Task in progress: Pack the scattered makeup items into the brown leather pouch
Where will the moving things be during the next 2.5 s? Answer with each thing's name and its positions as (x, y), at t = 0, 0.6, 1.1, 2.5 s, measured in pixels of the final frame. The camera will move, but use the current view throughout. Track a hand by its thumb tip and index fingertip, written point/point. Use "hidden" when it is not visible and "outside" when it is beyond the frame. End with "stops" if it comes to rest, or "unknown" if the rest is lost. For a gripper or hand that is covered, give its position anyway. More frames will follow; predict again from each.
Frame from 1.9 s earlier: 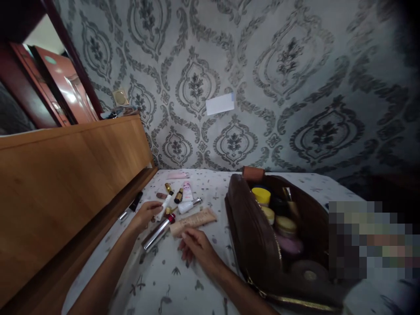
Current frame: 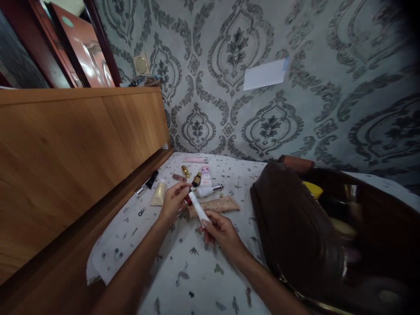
slim white tube: (198, 208) (197, 209) (198, 210) (204, 197)
left hand: (191, 187)/(192, 186) (192, 188)/(191, 189) (192, 188)/(192, 189) (194, 176)/(194, 175)

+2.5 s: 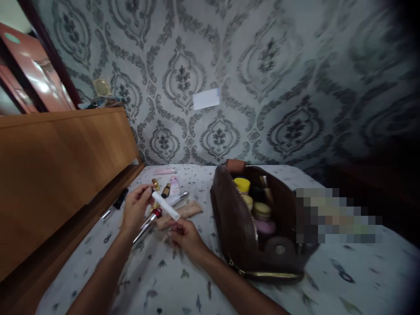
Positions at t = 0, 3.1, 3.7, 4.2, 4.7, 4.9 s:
slim white tube: (165, 206) (277, 200) stops
silver bottle with red cap: (147, 226) (147, 226) (146, 220) (137, 216) stops
left hand: (153, 188)/(155, 187) (186, 205)/(193, 205) (151, 220)/(149, 214) (142, 219)/(140, 214) (139, 217)/(137, 212) (139, 215)/(139, 212)
right hand: (165, 233)/(166, 227) (168, 225)/(170, 235) stops

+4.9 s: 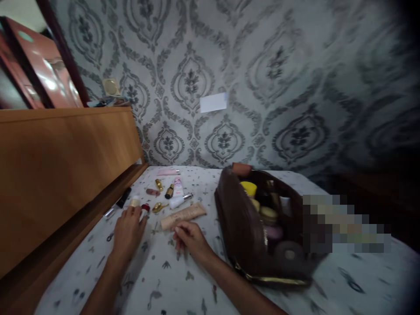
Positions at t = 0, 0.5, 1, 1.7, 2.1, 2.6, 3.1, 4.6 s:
silver bottle with red cap: (144, 214) (158, 213) stops
left hand: (144, 215)/(143, 212) (151, 216)/(149, 211) (157, 214)/(156, 208) (160, 211)/(162, 207) (171, 217)/(173, 217) (168, 215)/(167, 216) (183, 198)/(184, 194) (171, 195)/(172, 190)
right hand: (173, 227)/(173, 233) (172, 229)/(173, 235) (174, 236)/(173, 241) (175, 234)/(176, 242) (175, 231)/(178, 239) (174, 230)/(176, 240) (173, 231)/(177, 240) (179, 218)/(183, 215)

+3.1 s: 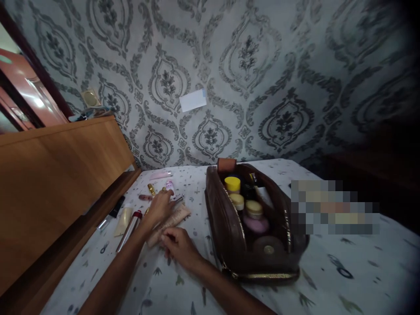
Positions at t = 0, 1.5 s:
white bottle with silver cap: (175, 202) (163, 211)
left hand: (173, 201)/(174, 197) (153, 201)/(156, 195)
right hand: (161, 237)/(165, 245) (163, 224)/(171, 218)

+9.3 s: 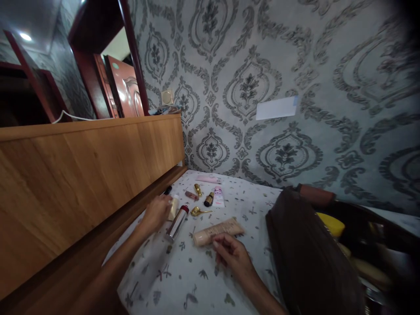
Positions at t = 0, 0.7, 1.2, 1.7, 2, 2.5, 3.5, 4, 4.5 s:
black tube with silver cap: (167, 191) (174, 195) (171, 196) (174, 193) (176, 190) (227, 231) (233, 237) (312, 199) (392, 221)
left hand: (170, 209)/(171, 209) (168, 198)/(168, 199) (167, 197)/(166, 203) unknown
right hand: (212, 240)/(213, 244) (213, 239)/(213, 243) (213, 239)/(214, 244) (214, 243)/(217, 245) (213, 242)/(215, 245) (224, 235)/(212, 229) (228, 236)/(221, 234) (244, 234)/(223, 234) unknown

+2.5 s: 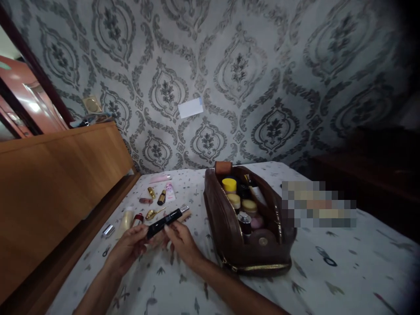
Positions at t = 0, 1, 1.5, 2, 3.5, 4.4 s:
black tube with silver cap: (167, 221) (171, 224) (198, 174) (238, 172) (261, 190) (262, 191)
left hand: (154, 228)/(147, 231) (174, 201)/(174, 196) (191, 150)/(184, 151) (249, 158)/(245, 158) (261, 181)/(259, 184) (254, 176)/(258, 181)
right hand: (165, 225)/(160, 225) (169, 225)/(166, 226) (181, 217)/(170, 224) unknown

